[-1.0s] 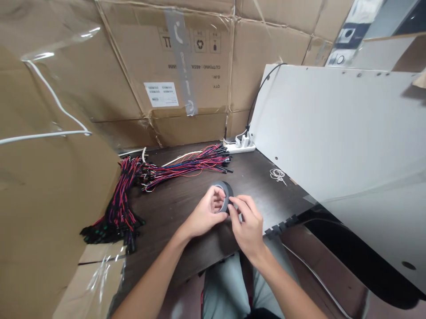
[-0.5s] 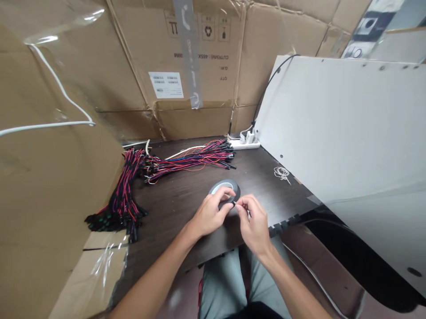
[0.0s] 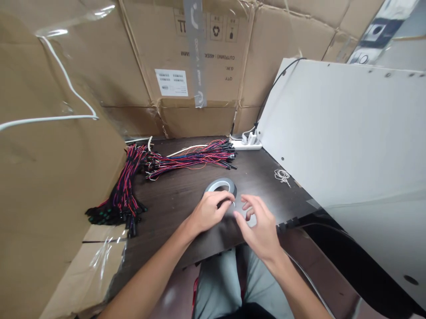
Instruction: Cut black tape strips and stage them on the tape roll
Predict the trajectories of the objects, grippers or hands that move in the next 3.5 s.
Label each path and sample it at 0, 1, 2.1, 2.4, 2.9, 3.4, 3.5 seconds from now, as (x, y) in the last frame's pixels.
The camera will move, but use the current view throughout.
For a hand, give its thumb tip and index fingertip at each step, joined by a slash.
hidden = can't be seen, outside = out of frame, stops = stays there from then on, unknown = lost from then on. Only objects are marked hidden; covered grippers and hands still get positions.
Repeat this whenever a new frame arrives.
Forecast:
left hand: (230, 200)/(235, 203) (229, 203)/(231, 197) (232, 205)/(227, 206) stops
right hand: (239, 210)/(240, 198) (234, 204)/(236, 212) (222, 272)/(216, 285) (259, 239)/(258, 244) (261, 232)/(261, 240) stops

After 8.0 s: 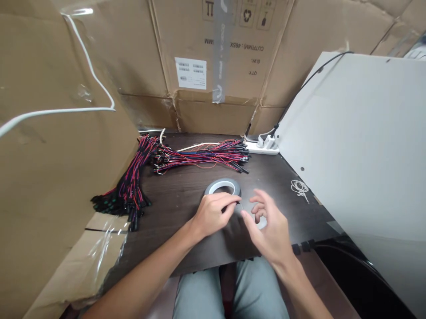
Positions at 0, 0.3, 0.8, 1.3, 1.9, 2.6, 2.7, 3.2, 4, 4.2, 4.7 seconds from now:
black tape roll: (222, 192) (222, 194) (221, 197) (221, 193) (221, 194) (222, 195) (221, 194) (235, 198) (226, 201) (223, 198) (224, 198)
black tape strip: hidden hidden hidden (250, 259) (258, 258) (258, 261) stops
left hand: (234, 203)/(242, 201) (233, 205)/(241, 200) (232, 203)/(233, 203) (233, 207)/(233, 206) (232, 207)/(233, 207) (232, 208)/(233, 208) (233, 208)/(233, 208) (235, 218)/(240, 191) (236, 209)/(242, 212) (236, 208)/(241, 209) (236, 214)/(243, 213)
right hand: (246, 210)/(254, 194) (240, 205)/(238, 210) (220, 250)/(221, 259) (248, 260)/(240, 271) (257, 255)/(250, 264) (256, 253)/(249, 270) (257, 258)/(250, 285) (247, 209)/(242, 197) (247, 218)/(240, 220) (250, 219)/(262, 196) (244, 214)/(241, 216)

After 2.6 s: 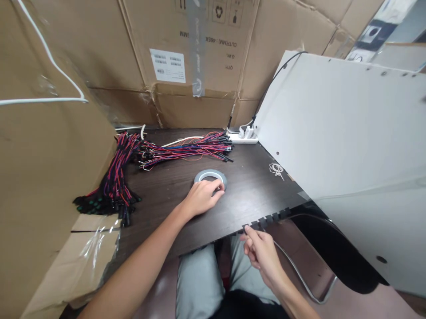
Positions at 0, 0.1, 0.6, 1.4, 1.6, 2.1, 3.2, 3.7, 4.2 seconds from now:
black tape roll: (210, 182) (210, 181) (222, 180) (215, 184) (212, 183) (213, 184) (214, 185) (208, 179) (211, 180)
black tape strip: hidden hidden hidden hidden hidden hidden hidden (198, 260) (236, 231)
left hand: (221, 192)/(222, 192) (221, 192)/(222, 192) (224, 197)/(226, 175) (225, 190)/(229, 192) (224, 189)/(229, 190) (225, 195)/(231, 194) (222, 191)/(224, 186) (216, 182)/(211, 185) (219, 187)/(215, 188)
right hand: (244, 224)/(240, 240) (245, 229)/(241, 252) (233, 187)/(228, 179) (234, 194)/(228, 197) (236, 194)/(245, 174) (232, 195)/(229, 198) (231, 195)/(235, 205) (201, 267)/(208, 278) (236, 232)/(231, 242)

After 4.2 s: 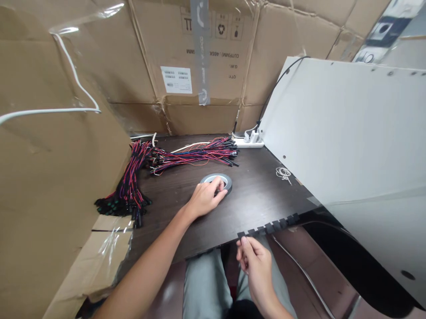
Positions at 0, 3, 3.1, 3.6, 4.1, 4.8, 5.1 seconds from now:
left hand: (224, 191)/(220, 192) (227, 196)/(220, 189) (224, 197)/(220, 187) (229, 196)/(222, 188) (228, 196)/(224, 190) (227, 194)/(232, 190) (224, 192)/(230, 187)

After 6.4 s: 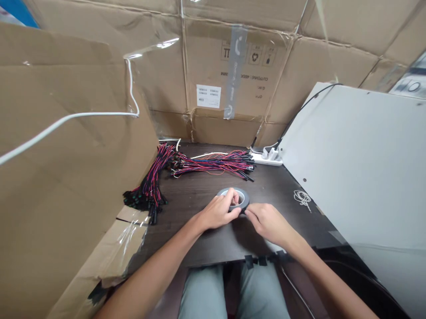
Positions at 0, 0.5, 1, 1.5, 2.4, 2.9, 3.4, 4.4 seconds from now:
left hand: (239, 209)/(235, 204) (240, 209)/(236, 210) (239, 210)/(235, 209) (241, 210)/(233, 209) (237, 207)/(230, 209) (236, 208)/(230, 210) (236, 209)/(231, 211) (244, 216)/(234, 207)
right hand: (247, 211)/(250, 221) (247, 212)/(252, 225) (248, 211)/(253, 226) (237, 233)/(238, 248) (240, 259)/(231, 269) (238, 255)/(229, 269) (236, 250)/(231, 268) (252, 209)/(247, 200)

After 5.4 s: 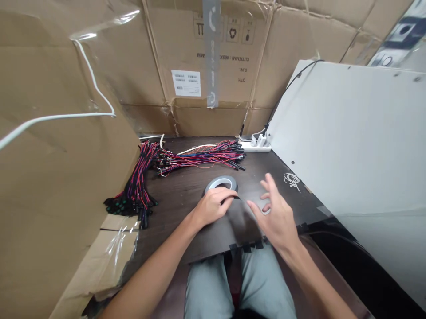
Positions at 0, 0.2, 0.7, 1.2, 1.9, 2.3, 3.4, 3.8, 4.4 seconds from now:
black tape roll: (221, 189) (221, 190) (222, 191) (219, 184) (219, 184) (220, 184) (240, 191) (236, 194) (238, 196)
left hand: (233, 198)/(239, 198) (233, 199)/(240, 198) (231, 201)/(241, 196) (230, 196)/(238, 194) (229, 194)/(233, 191) (230, 194)/(233, 190) (244, 208)/(243, 183) (244, 208)/(246, 189) (244, 205)/(248, 207)
right hand: (248, 200)/(260, 179) (241, 202)/(240, 198) (240, 201)/(239, 207) unknown

